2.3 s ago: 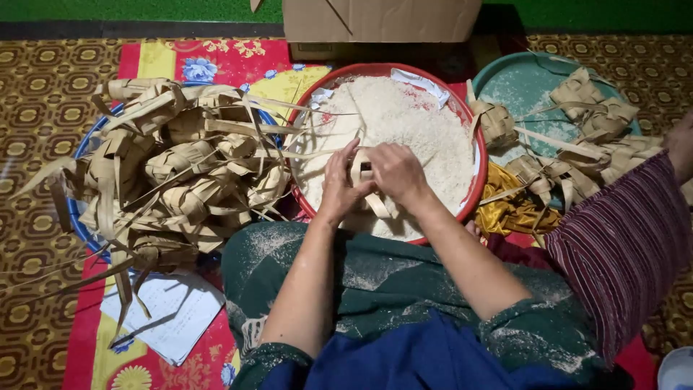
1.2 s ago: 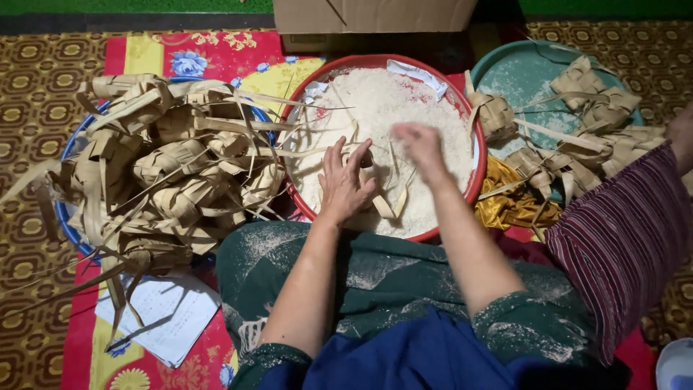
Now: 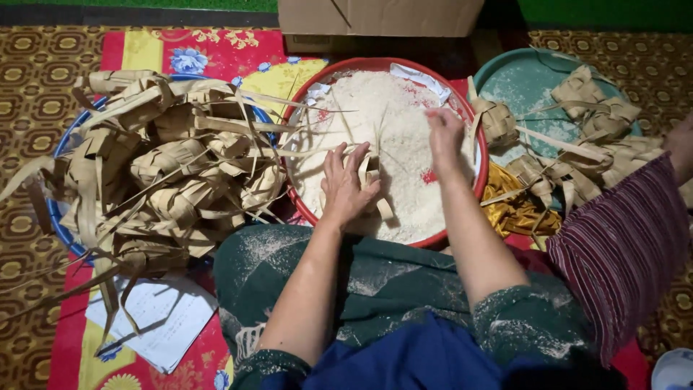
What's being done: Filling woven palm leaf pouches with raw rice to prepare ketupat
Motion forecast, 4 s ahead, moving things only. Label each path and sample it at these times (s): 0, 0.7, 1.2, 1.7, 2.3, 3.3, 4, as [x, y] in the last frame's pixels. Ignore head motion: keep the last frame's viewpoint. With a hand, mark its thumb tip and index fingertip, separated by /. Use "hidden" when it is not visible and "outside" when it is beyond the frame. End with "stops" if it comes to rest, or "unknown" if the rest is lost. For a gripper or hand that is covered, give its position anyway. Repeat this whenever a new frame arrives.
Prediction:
right hand: [428, 118]/[423, 113] [405, 143]/[400, 141] [426, 116]/[402, 127] [425, 153]/[410, 153] [428, 115]/[401, 123] [429, 113]/[401, 122] [425, 123]/[407, 128]

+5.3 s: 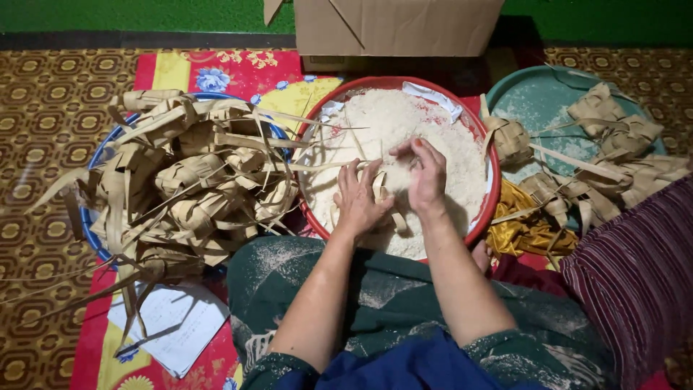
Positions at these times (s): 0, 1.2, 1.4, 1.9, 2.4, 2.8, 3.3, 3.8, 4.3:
right hand: [418, 139]/[401, 149] [437, 139]/[424, 144] [423, 162]/[419, 167] [431, 157]/[420, 154] [419, 163]/[420, 167] [410, 182]/[410, 179] [443, 125]/[427, 127] [420, 173]/[426, 180] [435, 172]/[422, 172]

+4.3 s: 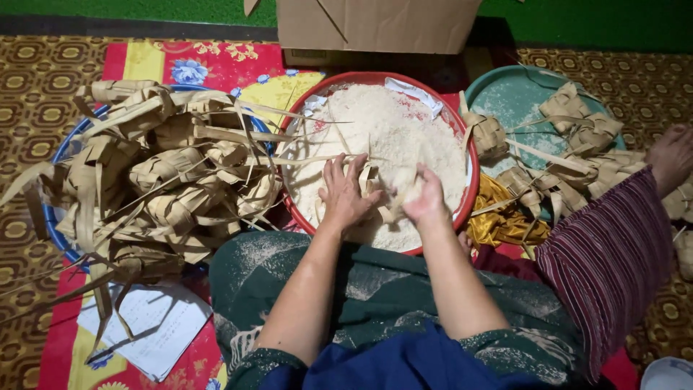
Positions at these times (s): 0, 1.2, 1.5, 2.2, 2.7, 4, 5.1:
right hand: [418, 166]/[407, 166] [408, 162]/[399, 163] [423, 126]/[408, 122] [419, 145]/[421, 134] [419, 148]/[409, 146] [417, 133]/[405, 131] [415, 140]/[401, 145]

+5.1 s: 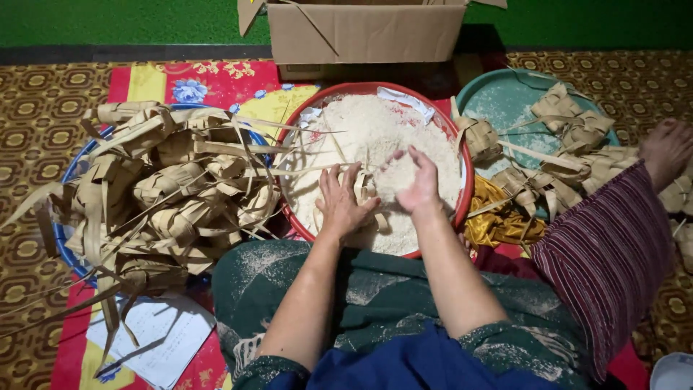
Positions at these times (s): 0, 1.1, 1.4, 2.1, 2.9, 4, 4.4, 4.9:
woven palm leaf pouch: [357, 195] [358, 195] [359, 193] [356, 197] [353, 196] [348, 190] stops
left hand: [379, 200]/[359, 164] [379, 201]/[359, 165] [379, 202]/[359, 165] [365, 227]/[342, 163] [338, 178]/[323, 152] [376, 201]/[355, 159] [379, 204]/[356, 160] [383, 210]/[359, 165]
right hand: [412, 148]/[399, 153] [406, 164]/[397, 162] [405, 127]/[394, 131] [349, 201]/[360, 194] [361, 207]/[355, 197] [387, 208]/[384, 187] [438, 161]/[451, 151] [412, 187]/[402, 185]

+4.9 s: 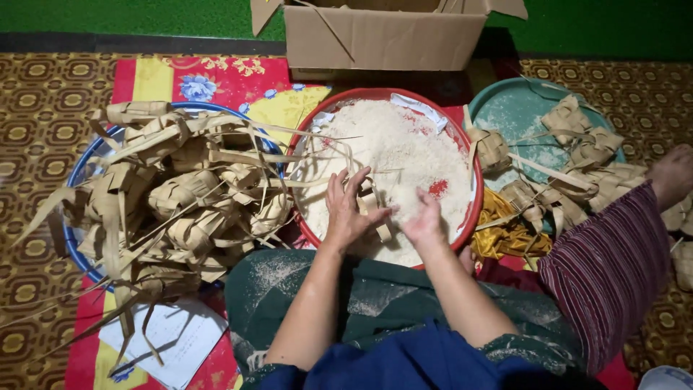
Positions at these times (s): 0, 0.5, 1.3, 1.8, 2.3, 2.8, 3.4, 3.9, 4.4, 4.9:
woven palm leaf pouch: [365, 203] [366, 203] [367, 190] [369, 191] [374, 199] [377, 187] [377, 187] [380, 201] stops
left hand: [393, 215]/[369, 168] [390, 213]/[355, 157] [393, 210]/[361, 164] [395, 213]/[371, 169] [395, 211]/[373, 170] [451, 257]/[512, 219] [442, 272]/[476, 223] [403, 202]/[394, 179] [402, 211]/[381, 170] [406, 214]/[382, 169]
right hand: [421, 189]/[410, 185] [413, 147]/[402, 144] [354, 145]/[358, 141] [374, 191]/[371, 179] [369, 183]/[367, 182] [445, 176]/[445, 168] [435, 137]/[444, 126] [401, 177]/[403, 163] [419, 150]/[407, 152] [458, 158]/[451, 154]

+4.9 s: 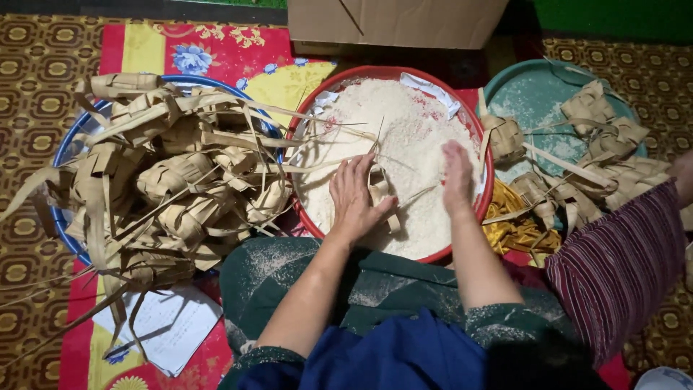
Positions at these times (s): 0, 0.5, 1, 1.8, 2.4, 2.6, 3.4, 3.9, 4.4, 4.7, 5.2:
left hand: [396, 201]/[373, 152] [396, 201]/[375, 154] [393, 201]/[373, 154] [393, 198]/[371, 152] [394, 197]/[372, 152] [396, 198]/[371, 152] [395, 198]/[368, 156] [382, 192]/[368, 155] [382, 191]/[367, 153] [390, 193]/[370, 152] [391, 194]/[369, 152]
right hand: [454, 144]/[447, 138] [437, 142]/[421, 142] [425, 130]/[406, 136] [440, 130]/[420, 135] [459, 114]/[434, 116] [445, 131]/[428, 135] [395, 117]/[392, 121] [360, 174]/[371, 190] [358, 171]/[368, 187] [453, 149]/[434, 153] [417, 166]/[407, 164]

